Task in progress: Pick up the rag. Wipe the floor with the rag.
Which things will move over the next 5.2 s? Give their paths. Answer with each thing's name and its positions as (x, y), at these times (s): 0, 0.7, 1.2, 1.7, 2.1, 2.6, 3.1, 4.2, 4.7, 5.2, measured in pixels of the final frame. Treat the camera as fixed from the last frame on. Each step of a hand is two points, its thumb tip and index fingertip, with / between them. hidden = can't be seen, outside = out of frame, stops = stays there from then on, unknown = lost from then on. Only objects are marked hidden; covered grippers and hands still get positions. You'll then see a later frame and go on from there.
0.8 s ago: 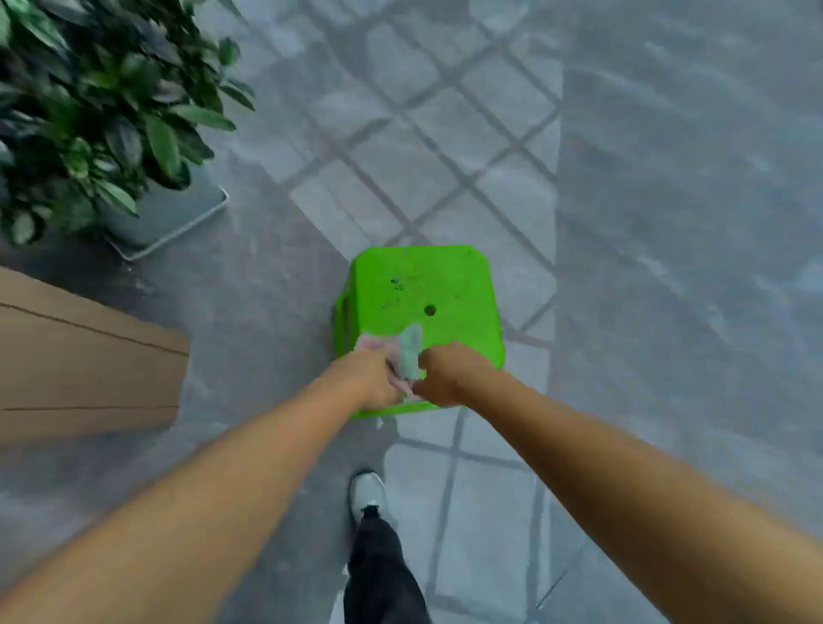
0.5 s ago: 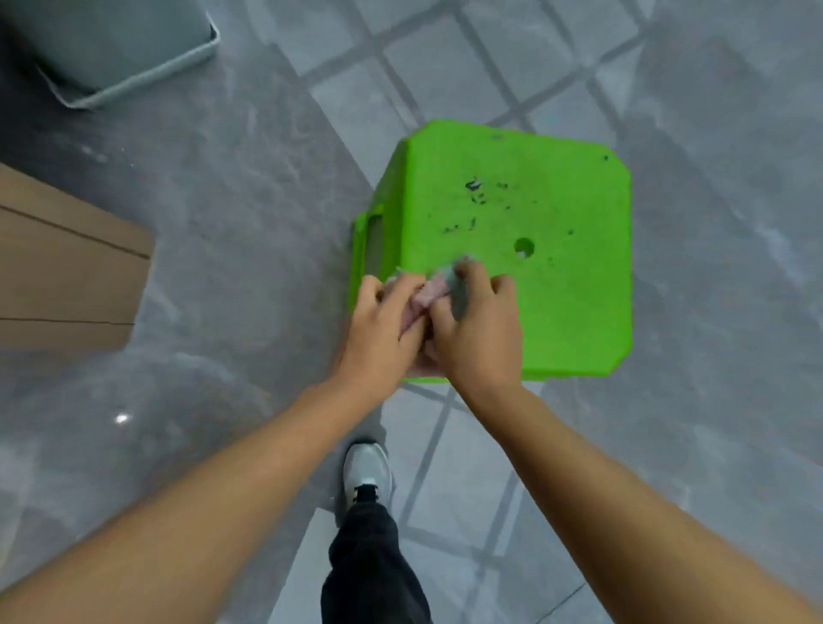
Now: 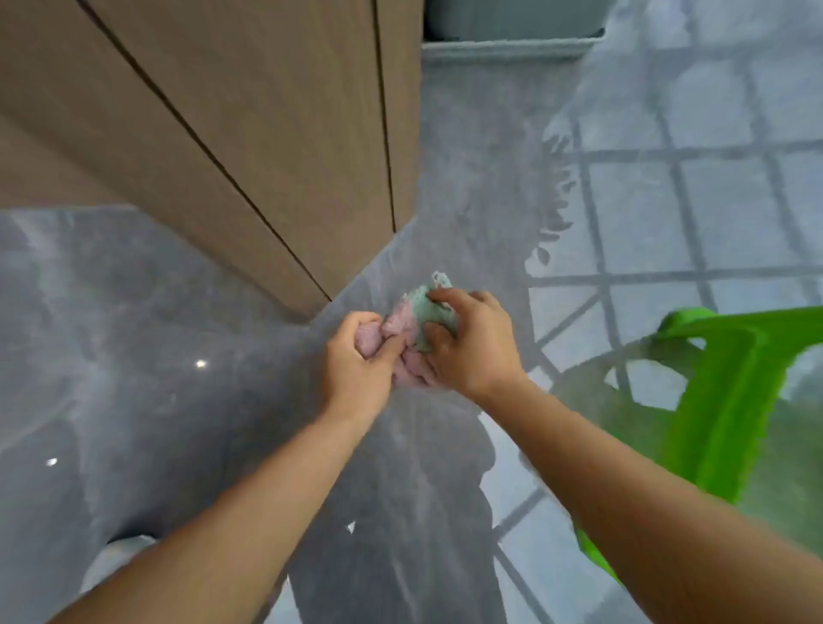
pink and green rag: (409, 331) (353, 308) (326, 340) (421, 242) (404, 258) (346, 330) (354, 324) (278, 361) (164, 267) (120, 243)
left hand: (409, 337)/(392, 334) (285, 421)/(234, 395) (282, 422)/(229, 398) (279, 422)/(226, 398) (283, 422)/(229, 396) (285, 421)/(230, 396) (285, 421)/(231, 395) (151, 424)/(94, 413) (154, 428)/(105, 418) (160, 428)/(107, 418)
right hand: (437, 329)/(432, 293) (362, 320)/(362, 278) (317, 375)/(321, 331) (381, 281)/(414, 233) (392, 307)/(394, 258) (352, 353)/(347, 325) (336, 382)/(330, 328) (261, 443)/(253, 367) (128, 324)/(142, 265) (120, 312)/(84, 261)

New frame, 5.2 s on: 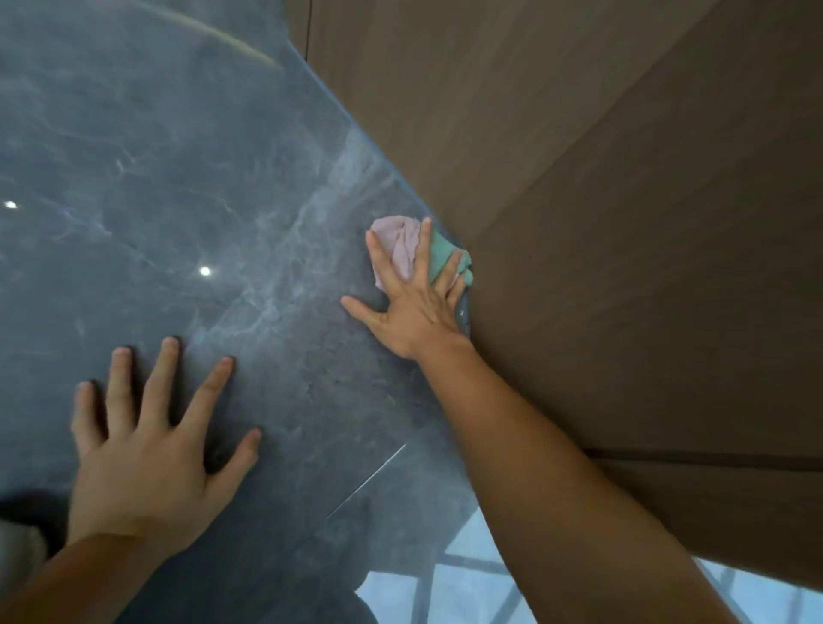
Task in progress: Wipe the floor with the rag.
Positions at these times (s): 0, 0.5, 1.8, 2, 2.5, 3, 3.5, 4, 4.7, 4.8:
pink and green rag: (417, 253) (421, 244) hidden hidden hidden hidden (454, 528) (705, 594) (600, 542) (551, 567)

